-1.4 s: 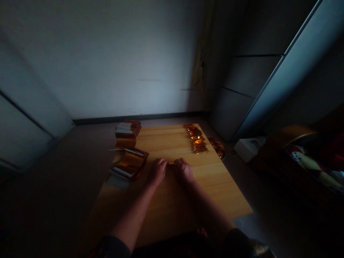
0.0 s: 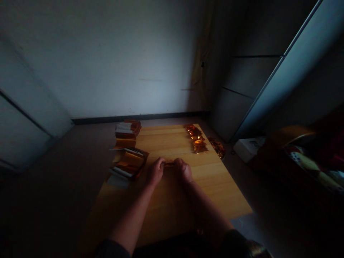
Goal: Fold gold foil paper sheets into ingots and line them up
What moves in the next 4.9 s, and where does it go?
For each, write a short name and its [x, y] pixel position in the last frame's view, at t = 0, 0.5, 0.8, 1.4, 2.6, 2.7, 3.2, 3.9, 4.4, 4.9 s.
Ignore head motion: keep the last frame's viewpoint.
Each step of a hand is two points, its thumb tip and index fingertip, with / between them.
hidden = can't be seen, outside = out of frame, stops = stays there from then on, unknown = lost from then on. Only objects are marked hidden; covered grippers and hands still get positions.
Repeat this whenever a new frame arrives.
folded gold foil ingot: [169, 163] [169, 165] [170, 165] [169, 162] [169, 162] [169, 162] [169, 163] [170, 163] [193, 158] [204, 155]
right hand: [176, 163]/[174, 165] [177, 163]/[174, 165] [177, 163]/[175, 164] [178, 162]/[175, 164] [178, 164]/[177, 166] [178, 164]/[177, 166] [178, 162]/[176, 165] [179, 162]/[177, 165] [202, 161]/[199, 163] [212, 156]/[209, 157]

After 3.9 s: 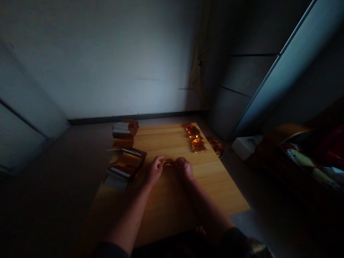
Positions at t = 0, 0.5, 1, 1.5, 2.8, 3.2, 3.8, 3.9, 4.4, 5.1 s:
folded gold foil ingot: [169, 163] [192, 157] [202, 154] [200, 153] stops
white-backed gold foil sheet: [127, 162] [127, 162] [127, 162] [127, 162] [129, 157] [129, 157] [138, 155] [147, 155] [167, 173] [170, 175]
left hand: [161, 165]/[163, 158] [163, 166]/[164, 159] [162, 167]/[163, 162] [162, 167]/[163, 162] [141, 168]/[135, 168] [139, 166]/[136, 169] [135, 151]/[137, 152] [142, 150]/[143, 151] [158, 171]/[159, 163] [156, 185]/[168, 178]
right hand: [177, 161]/[176, 165] [200, 160]/[197, 162] [210, 155]/[207, 156] [207, 153]/[206, 154] [174, 162]/[173, 164] [174, 161]/[173, 163] [171, 162]/[171, 166] [167, 162]/[168, 169] [175, 159]/[175, 152] [171, 162]/[169, 163]

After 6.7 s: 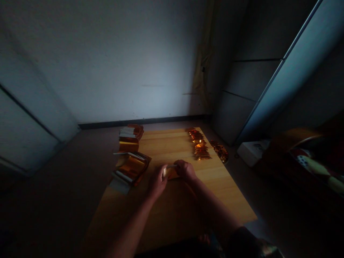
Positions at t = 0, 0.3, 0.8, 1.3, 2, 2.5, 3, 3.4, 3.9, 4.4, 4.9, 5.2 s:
left hand: [164, 176]/[167, 165] [165, 174]/[168, 165] [164, 173]/[166, 165] [164, 173]/[165, 163] [168, 173]/[172, 172] [167, 173]/[171, 171] [166, 173]/[170, 168] [166, 172]/[168, 167] [169, 174]/[170, 173] stops
right hand: [177, 167]/[174, 165] [175, 165]/[173, 164] [175, 164]/[175, 162] [174, 164]/[174, 163] [175, 164]/[177, 162] [176, 163]/[178, 162] [178, 164]/[178, 165] [179, 165]/[177, 165] [180, 164]/[180, 163] [173, 174]/[174, 163] [174, 174]/[175, 163] [179, 173]/[177, 163]

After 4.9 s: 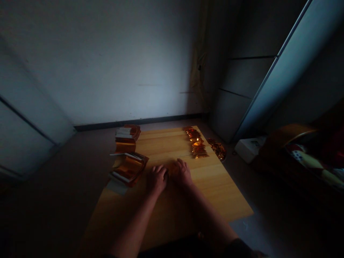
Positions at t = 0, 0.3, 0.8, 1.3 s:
right hand: [173, 172]/[173, 162] [177, 172]/[175, 162] [178, 171]/[176, 168] [179, 171]/[177, 172]

